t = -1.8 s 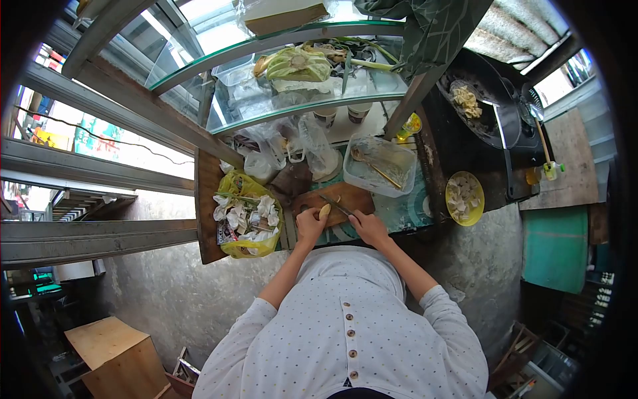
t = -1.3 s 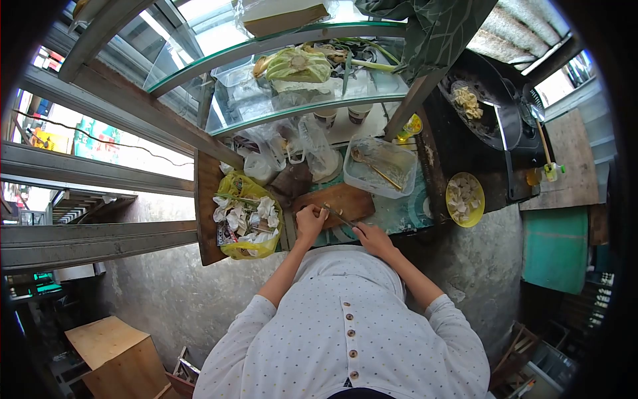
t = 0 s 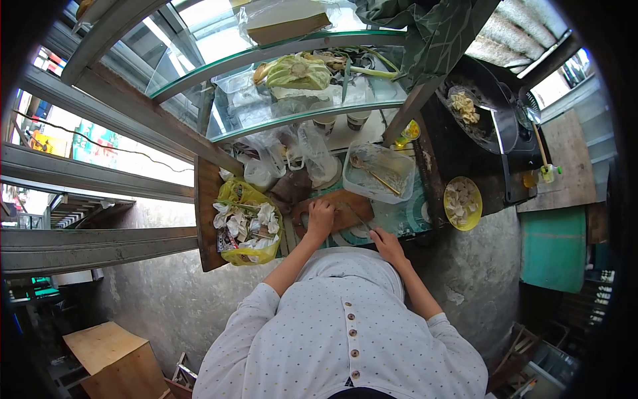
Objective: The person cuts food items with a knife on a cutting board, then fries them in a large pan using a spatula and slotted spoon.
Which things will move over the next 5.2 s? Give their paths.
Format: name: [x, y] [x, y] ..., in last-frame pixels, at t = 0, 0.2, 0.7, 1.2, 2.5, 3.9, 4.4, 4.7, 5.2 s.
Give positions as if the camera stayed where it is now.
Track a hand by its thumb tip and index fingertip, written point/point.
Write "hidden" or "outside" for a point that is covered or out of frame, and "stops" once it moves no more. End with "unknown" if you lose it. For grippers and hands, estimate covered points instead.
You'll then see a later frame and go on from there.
kitchen knife: [361, 219] [360, 218] [353, 220] [341, 225] [352, 221] [353, 223] hidden hidden hidden
pale garlic clove: hidden hidden [320, 218] [320, 218] [323, 205] hidden [311, 212] stops
left hand: [337, 213]/[334, 209] [333, 212]/[334, 207] [266, 192]/[264, 190] [233, 210]/[229, 211] [326, 208]/[319, 201] [316, 208]/[312, 204] [283, 152]/[283, 150] [278, 157]/[278, 156] [282, 159]/[281, 155]
right hand: [372, 232]/[373, 233] [371, 231]/[372, 232] [362, 235]/[364, 235] [346, 239]/[348, 243] [359, 227]/[360, 232] [360, 229]/[361, 234] [351, 221]/[354, 226] [352, 227]/[355, 231] [360, 237]/[361, 239]

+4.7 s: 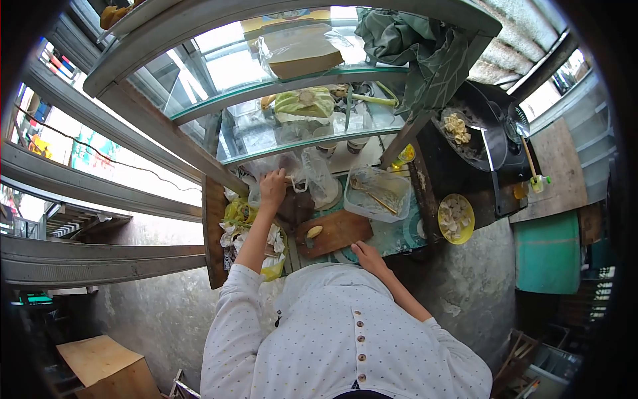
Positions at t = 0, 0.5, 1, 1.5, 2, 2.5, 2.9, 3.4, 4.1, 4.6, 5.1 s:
kitchen knife: hidden hidden [356, 244] [360, 247] [352, 253] [348, 250] [344, 247] [339, 244] [346, 245] [348, 237] [342, 219]
pale garlic clove: hidden [286, 174] [336, 237] [337, 231] [337, 238] [337, 238] [338, 238] [338, 239] [338, 242] [334, 240] [329, 238]
left hand: [283, 180]/[283, 178] [288, 181]/[286, 178] [338, 240]/[334, 235] [334, 231]/[338, 233] [333, 242]/[337, 241] [334, 243]/[336, 242] [333, 243]/[335, 243] [335, 246]/[336, 244] [333, 243]/[335, 243] [331, 242]/[335, 243] [328, 237]/[322, 235]
right hand: [354, 245]/[356, 249] [362, 254]/[361, 256] [364, 252]/[364, 256] [365, 256]/[365, 261] [362, 261]/[365, 262] [361, 261]/[364, 261] [356, 255]/[360, 255] [352, 253]/[356, 254] [358, 252]/[361, 251] [358, 246]/[361, 246] [346, 231]/[354, 225]

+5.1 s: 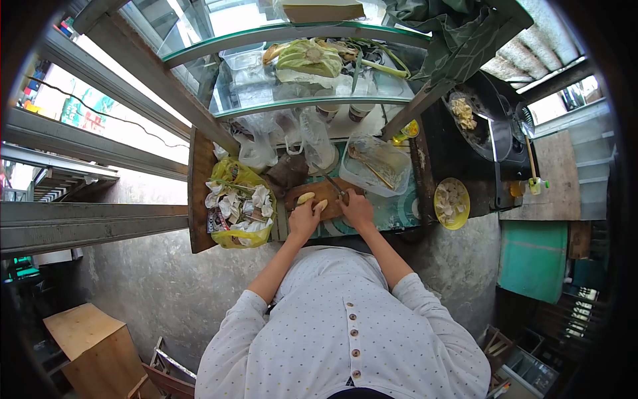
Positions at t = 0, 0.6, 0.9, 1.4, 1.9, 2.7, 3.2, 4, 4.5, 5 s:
kitchen knife: [336, 188] [286, 188] [360, 196] [352, 219] [338, 218] [334, 214] [333, 212] [343, 206] [324, 201] [353, 218]
left hand: [320, 205]/[314, 202] [315, 209]/[310, 204] [320, 214]/[316, 198] [324, 207]/[319, 198] [320, 205]/[321, 205] [325, 209]/[324, 210] [320, 209]/[321, 209] [322, 213]/[317, 206] [314, 205]/[319, 197] [274, 195]/[273, 185]
right hand: [340, 200]/[349, 195] [284, 203]/[285, 196] [354, 208]/[354, 208] [348, 227]/[351, 228] [348, 227]/[350, 233] [346, 223]/[351, 227] [345, 221]/[350, 225] [355, 217]/[354, 221] [339, 214]/[343, 214] [358, 225]/[356, 231]

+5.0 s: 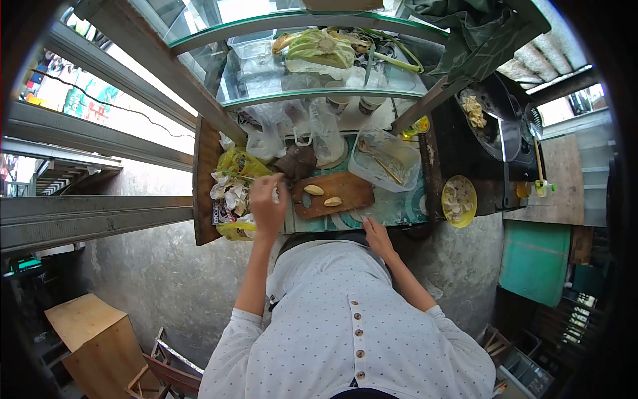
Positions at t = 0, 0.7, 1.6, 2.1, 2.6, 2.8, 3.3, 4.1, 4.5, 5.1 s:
kitchen knife: [361, 212] hidden [346, 208] [357, 206] [364, 207] [362, 205] [350, 204] [355, 220] [350, 217] [345, 219]
left hand: [282, 188]/[281, 177] [334, 205]/[335, 201] [335, 204]/[335, 199] [338, 204]/[337, 193] [341, 195]/[338, 193] [323, 173]/[320, 173] [259, 188]/[253, 184] [330, 191]/[331, 191] [331, 203]/[336, 201] [331, 208]/[334, 206]
right hand: [366, 220]/[364, 226] [363, 228]/[363, 236] [355, 218]/[355, 222] [368, 219]/[367, 220] [371, 217]/[369, 223] [370, 216]/[367, 221] [362, 217]/[361, 221] [363, 230]/[362, 234] [360, 228]/[362, 229] [356, 229]/[359, 229]

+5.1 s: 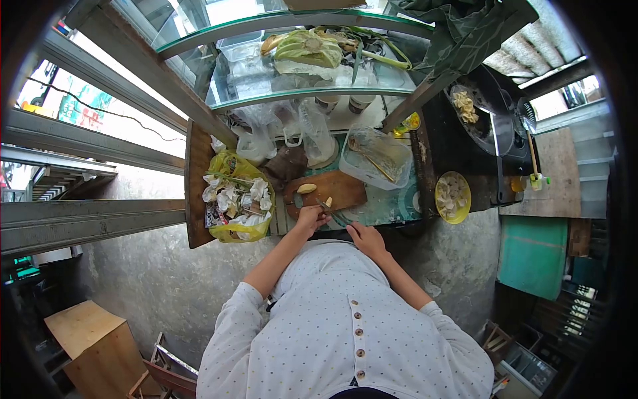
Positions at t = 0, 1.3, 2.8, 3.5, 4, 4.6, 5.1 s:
kitchen knife: [337, 218] [334, 210] [335, 216] [331, 211] [335, 210] [338, 210] [342, 202]
right hand: [349, 228]/[352, 227] [347, 221]/[350, 223] [348, 228]/[352, 229] [342, 221]/[345, 223] [345, 219]/[349, 221] [349, 220]/[351, 224] [338, 206]/[342, 200]

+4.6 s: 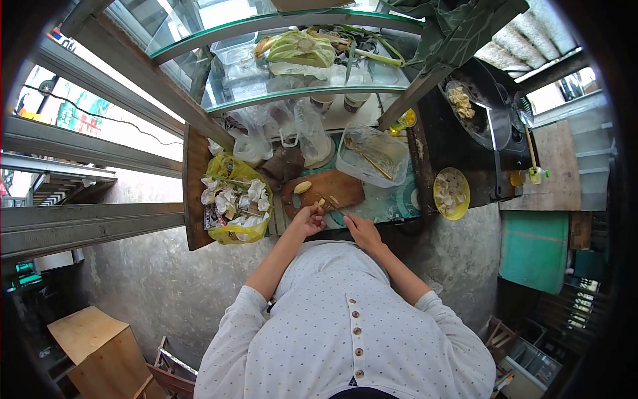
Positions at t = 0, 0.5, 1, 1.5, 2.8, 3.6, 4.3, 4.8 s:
kitchen knife: [336, 208] [339, 201] [329, 193] [340, 214] [326, 203] [327, 187] [329, 183] [333, 193]
pale garlic clove: [321, 202] [331, 200] [327, 202] [323, 204] [324, 207] [306, 196] [307, 203] [306, 202]
left hand: [316, 201]/[320, 206] [331, 202]/[333, 198] [324, 202]/[324, 202] [321, 208]/[322, 208] [324, 206]/[325, 208] [307, 199]/[304, 196] [305, 206]/[303, 201] [306, 207]/[311, 205]
right hand: [347, 218]/[349, 223] [336, 204]/[340, 198] [331, 205]/[332, 198] [347, 223]/[350, 227] [337, 213]/[342, 217] [326, 204]/[337, 186] [329, 192]/[331, 184] [334, 202]/[340, 195]

